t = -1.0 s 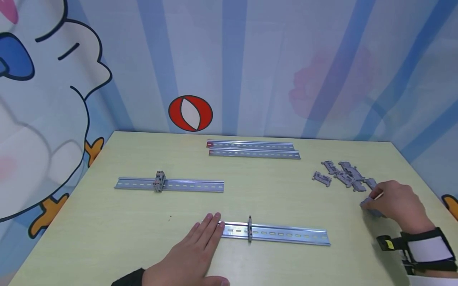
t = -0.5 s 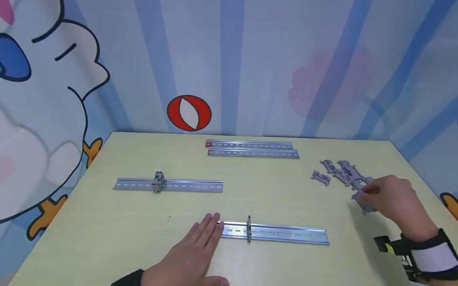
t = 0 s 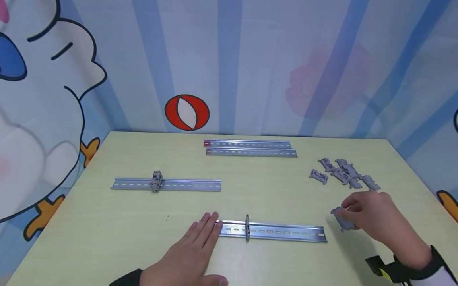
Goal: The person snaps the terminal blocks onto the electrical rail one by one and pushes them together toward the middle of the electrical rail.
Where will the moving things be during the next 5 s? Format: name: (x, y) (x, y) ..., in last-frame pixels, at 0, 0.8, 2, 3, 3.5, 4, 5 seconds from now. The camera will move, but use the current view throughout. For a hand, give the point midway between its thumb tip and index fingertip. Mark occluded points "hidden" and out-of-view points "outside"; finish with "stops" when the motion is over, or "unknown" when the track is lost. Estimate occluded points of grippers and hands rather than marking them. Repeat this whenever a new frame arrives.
gray terminal block: (344, 218) (324, 232) (321, 231) (322, 231) (318, 231) (307, 230) (283, 228)
right hand: (330, 207) (314, 224) (313, 222) (311, 221) (308, 220) (298, 219) (276, 218)

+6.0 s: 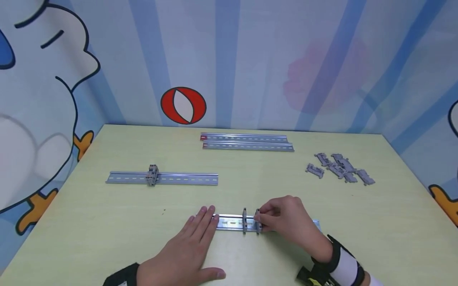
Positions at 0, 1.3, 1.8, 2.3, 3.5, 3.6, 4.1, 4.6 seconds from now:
gray terminal block: (258, 222) (248, 220) stops
gray terminal block: (315, 171) (315, 171) (315, 171) (314, 169) (318, 182) (317, 184) (318, 187) (319, 206)
right hand: (253, 212) (250, 206) (278, 180) (308, 166) (309, 178) (308, 178) (308, 182) (308, 200)

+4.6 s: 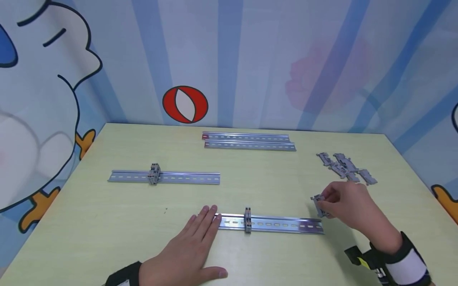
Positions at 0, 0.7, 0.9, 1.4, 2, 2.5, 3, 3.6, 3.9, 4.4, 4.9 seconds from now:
gray terminal block: (321, 206) (326, 223) (325, 224) (322, 224) (322, 224) (322, 224) (322, 223) (310, 223) (305, 223) (296, 223) (281, 221)
right hand: (311, 200) (318, 216) (317, 216) (315, 216) (313, 216) (314, 212) (313, 212) (301, 212) (296, 211) (288, 210) (276, 210)

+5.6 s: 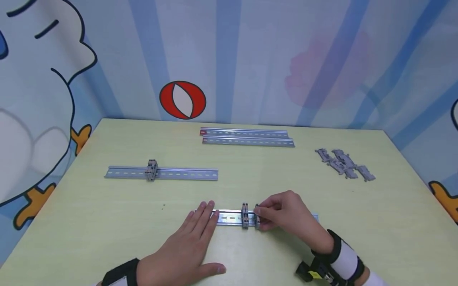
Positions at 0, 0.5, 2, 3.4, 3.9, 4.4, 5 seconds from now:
gray terminal block: (247, 215) (247, 215) (247, 219) (159, 199) (147, 189) stops
gray terminal block: (257, 217) (250, 216) (251, 219) (163, 199) (150, 189) stops
slotted metal rail with terminal blocks: (259, 219) (259, 219) (257, 222) (172, 202) (160, 194) stops
left hand: (224, 231) (224, 230) (207, 212) (126, 196) (117, 186) (116, 181) (117, 182)
right hand: (252, 207) (248, 207) (303, 213) (231, 192) (217, 184) (212, 184) (212, 185)

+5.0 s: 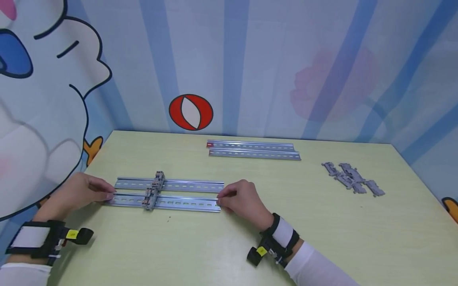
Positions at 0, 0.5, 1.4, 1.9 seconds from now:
left hand: (125, 191) (123, 189) (174, 136) unknown
right hand: (217, 196) (219, 195) (275, 147) unknown

